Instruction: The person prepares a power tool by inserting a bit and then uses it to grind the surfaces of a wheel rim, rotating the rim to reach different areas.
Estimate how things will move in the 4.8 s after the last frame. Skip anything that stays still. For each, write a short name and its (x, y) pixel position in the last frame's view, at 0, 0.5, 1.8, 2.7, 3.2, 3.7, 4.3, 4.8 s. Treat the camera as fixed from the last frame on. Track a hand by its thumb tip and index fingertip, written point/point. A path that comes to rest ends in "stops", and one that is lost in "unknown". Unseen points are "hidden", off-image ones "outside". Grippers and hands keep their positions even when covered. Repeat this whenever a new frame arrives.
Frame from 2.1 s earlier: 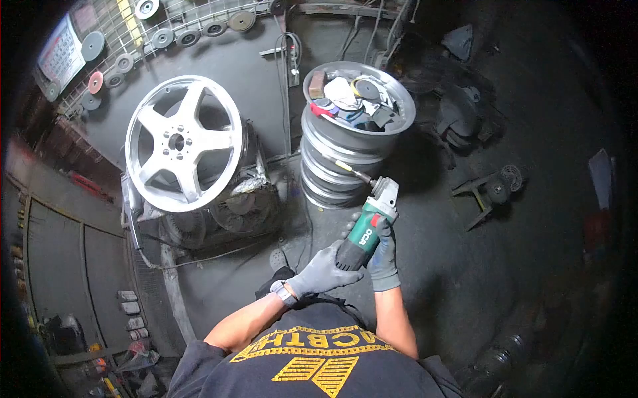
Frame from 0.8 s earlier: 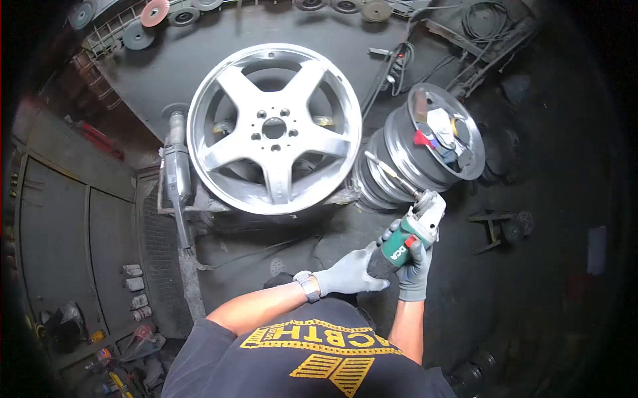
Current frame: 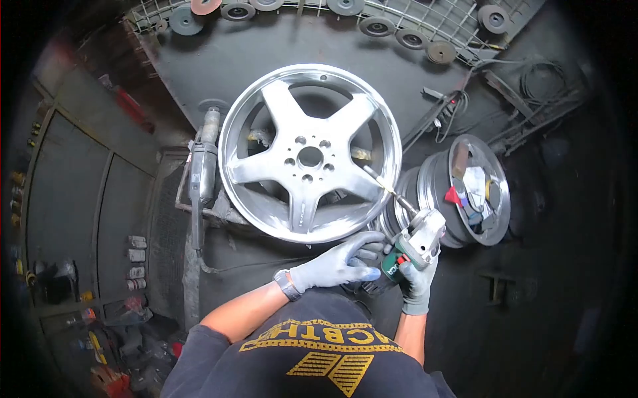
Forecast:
green angle grinder with long sanding bit: (406, 255) (371, 209) (346, 155) (360, 163) (369, 160) (387, 135) (382, 118) (381, 118)
left hand: (377, 276)/(384, 236) (368, 231)/(368, 198) (335, 164)/(359, 154) (357, 134)/(374, 149) (368, 127)/(385, 143) (391, 90)/(408, 120) (380, 81)/(399, 101) (381, 85)/(394, 98)
right hand: (399, 264)/(413, 226) (350, 221)/(378, 177) (313, 162)/(358, 140) (341, 170)/(386, 148) (355, 161)/(393, 140) (391, 116)/(410, 117) (382, 100)/(410, 111) (380, 101)/(405, 114)

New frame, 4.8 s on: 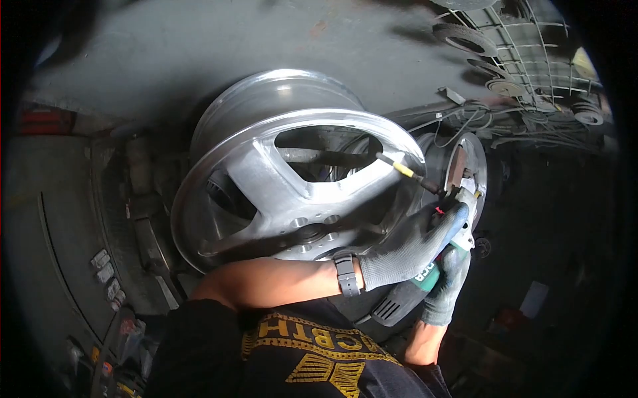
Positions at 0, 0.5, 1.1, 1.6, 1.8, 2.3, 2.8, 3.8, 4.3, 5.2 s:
green angle grinder with long sanding bit: (437, 261) (436, 261) (430, 265) (434, 264) (425, 266) (419, 270) (403, 276) (400, 281) (425, 268) (396, 281)
left hand: (458, 220)/(458, 222) (456, 223)/(462, 225) (433, 237)/(440, 223) (443, 230)/(448, 218) (431, 238)/(441, 219) (421, 245)/(433, 224) (393, 261)/(404, 233) (386, 271)/(399, 245) (445, 241)/(445, 233) (381, 270)/(394, 247)
right hand: (448, 249)/(452, 212) (444, 252)/(457, 212) (432, 265)/(449, 219) (433, 260)/(458, 219) (421, 266)/(449, 222) (407, 272)/(442, 227) (381, 285)/(423, 238) (381, 289)/(419, 242) (427, 270)/(445, 232) (371, 289)/(417, 247)

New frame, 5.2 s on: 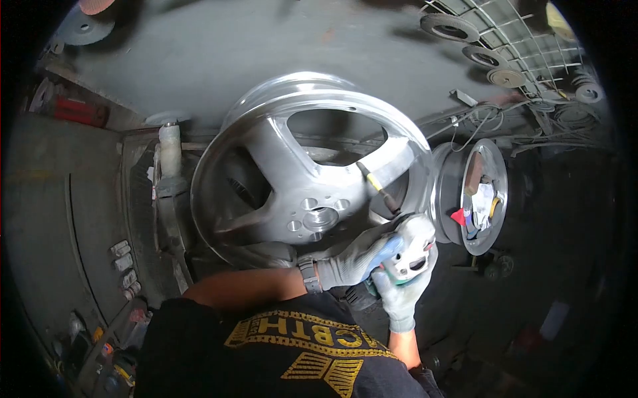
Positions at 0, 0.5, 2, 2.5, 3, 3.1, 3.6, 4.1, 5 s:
green angle grinder with long sanding bit: (402, 265) (394, 264) (426, 327) (432, 354) (429, 359) (427, 360) (427, 362) (427, 362) (434, 356)
left hand: (387, 254)/(400, 230) (372, 255)/(387, 229) (446, 316)/(444, 299) (451, 351)/(440, 336) (445, 357)/(439, 343) (439, 341)/(441, 335) (438, 337)/(451, 321) (437, 341)/(448, 333) (402, 352)/(411, 325)
right hand: (374, 270)/(425, 232) (359, 273)/(414, 232) (421, 331)/(439, 300) (433, 364)/(446, 331) (427, 365)/(443, 335) (427, 372)/(443, 338) (428, 375)/(439, 339) (428, 376)/(437, 339) (436, 368)/(441, 336)

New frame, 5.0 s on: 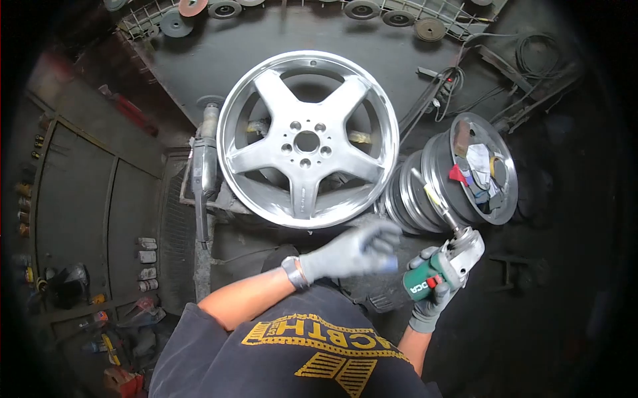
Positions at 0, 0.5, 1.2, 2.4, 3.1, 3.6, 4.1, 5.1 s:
green angle grinder with long sanding bit: (437, 271) (404, 218) (404, 240) (403, 232) (405, 207) (392, 181) (383, 150) (381, 124)
left hand: (388, 262)/(397, 230) (364, 261)/(366, 228) (248, 83)/(245, 75) (249, 93)/(239, 95) (256, 184)/(239, 170) (374, 232)/(374, 193) (357, 202)/(368, 171) (384, 105)/(395, 108)
right hand: (443, 283)/(440, 244) (407, 214)/(416, 185) (422, 232)/(425, 222) (428, 234)/(423, 212) (412, 208)/(417, 185) (407, 166)/(398, 157) (384, 122)/(386, 130) (388, 103)/(394, 104)

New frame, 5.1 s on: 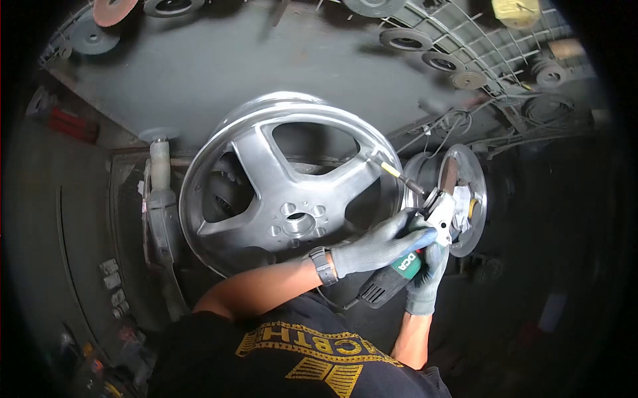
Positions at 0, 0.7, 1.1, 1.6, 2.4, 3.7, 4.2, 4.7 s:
green angle grinder with long sanding bit: (415, 251) (425, 229) (423, 229) (420, 222) (422, 226) (417, 230) (424, 229) (428, 229)
left hand: (425, 234)/(426, 215) (437, 201)/(432, 196) (433, 200)/(433, 196) (425, 195)/(426, 188) (427, 205)/(431, 186) (415, 213)/(421, 192) (424, 219)/(430, 190) (426, 222)/(435, 195)
right hand: (434, 243)/(429, 218) (432, 218)/(443, 191) (431, 220)/(443, 194) (423, 214)/(441, 186) (426, 215)/(442, 187) (419, 214)/(438, 187) (428, 209)/(439, 189) (437, 208)/(440, 192)

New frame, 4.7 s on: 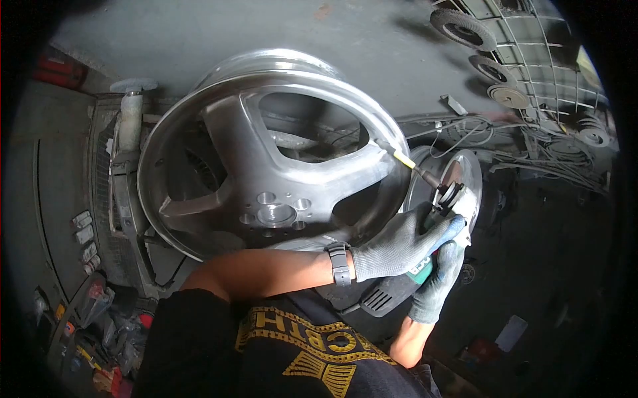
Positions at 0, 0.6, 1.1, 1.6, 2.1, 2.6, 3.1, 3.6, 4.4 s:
green angle grinder with long sanding bit: (427, 256) (425, 259) (431, 259) (427, 253) (420, 252) (426, 260) (423, 260) (412, 266) (407, 260)
left hand: (427, 245)/(443, 217) (433, 246)/(449, 219) (439, 239)/(446, 220) (437, 226)/(437, 217) (434, 222)/(428, 215) (442, 236)/(439, 226) (436, 234)/(426, 224) (425, 238)/(419, 225) (420, 236)/(425, 232)
right hand: (446, 241)/(450, 216) (445, 246)/(448, 216) (445, 247)/(462, 214) (440, 238)/(454, 208) (433, 239)/(447, 208) (442, 249)/(446, 220) (444, 249)/(437, 221) (431, 258)/(425, 226) (407, 256)/(440, 227)

